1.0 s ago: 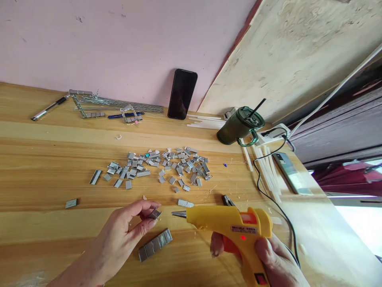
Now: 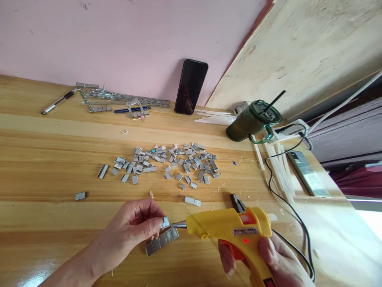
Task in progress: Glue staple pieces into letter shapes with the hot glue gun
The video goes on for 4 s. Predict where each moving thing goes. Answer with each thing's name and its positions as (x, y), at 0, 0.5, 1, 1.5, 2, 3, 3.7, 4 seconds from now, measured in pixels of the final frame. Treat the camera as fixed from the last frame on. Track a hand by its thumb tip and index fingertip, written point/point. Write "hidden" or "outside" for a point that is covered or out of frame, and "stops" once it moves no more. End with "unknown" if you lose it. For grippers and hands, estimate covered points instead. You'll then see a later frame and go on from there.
right hand: (264, 243)/(235, 255) (262, 241)/(234, 267) (260, 241)/(225, 258) (265, 241)/(232, 261) (258, 237)/(225, 250) (256, 235)/(224, 240) (254, 238)/(225, 248) (260, 242)/(229, 262)

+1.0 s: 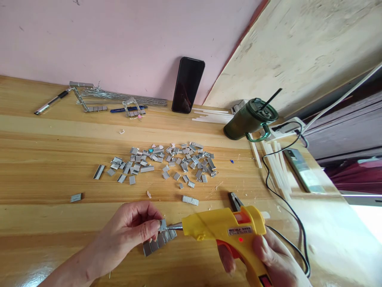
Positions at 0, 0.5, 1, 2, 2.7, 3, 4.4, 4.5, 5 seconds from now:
yellow hot glue gun: (232, 232) (234, 232) (232, 227) (234, 227) (233, 228) (234, 231) (234, 224) (236, 226) (232, 222)
left hand: (164, 219)/(161, 228) (163, 217)/(161, 225) (165, 219)/(163, 226) (168, 218)/(163, 223) stops
right hand: (257, 239)/(222, 257) (261, 240)/(229, 260) (254, 235)/(222, 248) (253, 233)/(221, 239) (251, 236)/(222, 247) (257, 240)/(226, 261) (253, 234)/(218, 237) (253, 232)/(217, 238) (249, 231)/(218, 246)

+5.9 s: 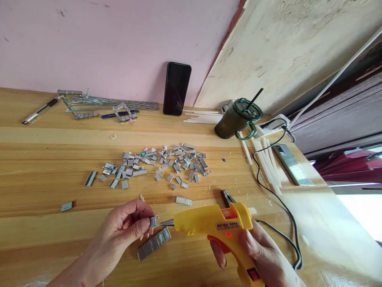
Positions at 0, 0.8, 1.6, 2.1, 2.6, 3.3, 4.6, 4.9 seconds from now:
yellow hot glue gun: (221, 227) (258, 196) (238, 186) stops
narrow glued staple strip: (152, 222) (150, 216) (145, 208) (150, 207) (149, 207) (151, 206) stops
short staple strip: (184, 201) (184, 201) (184, 201) (193, 197) hidden hidden hidden hidden
small staple piece: (174, 187) (174, 187) (174, 187) (174, 187) (168, 194) (159, 204) (156, 205) (156, 204)
left hand: (153, 215)/(154, 218) (151, 215)/(149, 212) (145, 207)/(147, 204) (146, 205)/(149, 206) stops
right hand: (241, 233)/(209, 237) (243, 206)/(244, 185) (211, 196)/(206, 196) (197, 198)/(193, 196) (173, 196)/(173, 199) (163, 205)/(163, 208) stops

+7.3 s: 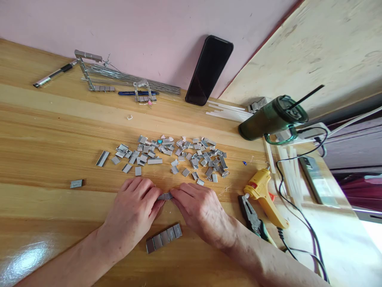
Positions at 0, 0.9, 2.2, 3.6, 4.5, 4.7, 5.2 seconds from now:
narrow glued staple strip: (164, 197) (163, 197) (163, 197) (161, 197) (161, 196) (163, 195) (150, 185)
small staple piece: (170, 196) (169, 196) (169, 195) (170, 194) (175, 191) (178, 190) (162, 177)
left hand: (158, 195)/(158, 199) (159, 195)/(160, 197) (160, 195)/(161, 197) (152, 203)/(156, 195) (152, 195)/(153, 200) (156, 196)/(155, 198) (145, 189)/(142, 190)
right hand: (173, 197)/(171, 201) (174, 195)/(173, 203) (174, 195)/(174, 205) (210, 211)/(213, 228) (210, 226)/(203, 236) (208, 227)/(203, 238) (201, 225)/(197, 236)

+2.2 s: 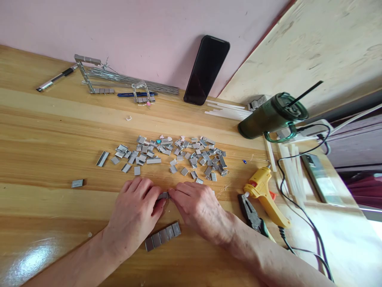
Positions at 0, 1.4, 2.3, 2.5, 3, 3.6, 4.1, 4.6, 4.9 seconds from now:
narrow glued staple strip: (162, 196) (160, 196) (159, 194) (161, 194) (149, 185) (148, 181) (151, 177) (147, 174) (147, 173)
small staple piece: (168, 195) (169, 193) (173, 190) (176, 189) (161, 177) (158, 172) (163, 168) (158, 164) (157, 163)
left hand: (158, 194)/(160, 196) (151, 202)/(155, 194) (150, 194)/(152, 198) (154, 195)/(153, 197) (145, 188)/(141, 189) (140, 184)/(139, 187) (141, 182)/(142, 181) (137, 181)/(139, 178) (136, 179)/(138, 178)
right hand: (172, 195)/(173, 204) (206, 209)/(210, 226) (207, 224)/(201, 234) (206, 225)/(201, 236) (199, 224)/(195, 234) (198, 226)/(195, 237) (196, 227)/(193, 236) (198, 233)/(186, 220) (178, 208)/(153, 190)

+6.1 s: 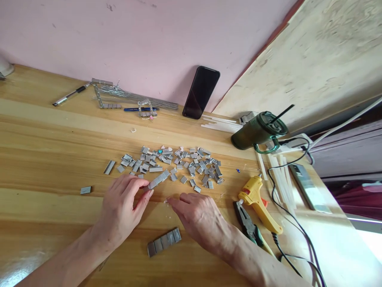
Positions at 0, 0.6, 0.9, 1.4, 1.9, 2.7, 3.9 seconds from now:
narrow glued staple strip: (158, 180) (158, 181) (158, 180) (158, 180) (159, 180) (160, 192) (163, 190)
short staple strip: (205, 199) (205, 199) (205, 199) (205, 199) (205, 199) (202, 199) (198, 218)
small staple piece: (167, 173) (167, 173) (167, 173) (167, 174) (168, 174) (172, 188) (172, 184)
left hand: (148, 188)/(148, 187) (148, 187)/(148, 187) (149, 187)/(149, 188) (149, 188)/(149, 188) (150, 189)/(149, 189) (152, 193)/(154, 193) (155, 193)/(154, 194)
right hand: (178, 205)/(173, 209) (181, 214)/(171, 214) (179, 211)/(167, 198) (182, 217)/(170, 203) (183, 215)/(178, 217) (211, 204)/(202, 194) (201, 223)/(195, 219)

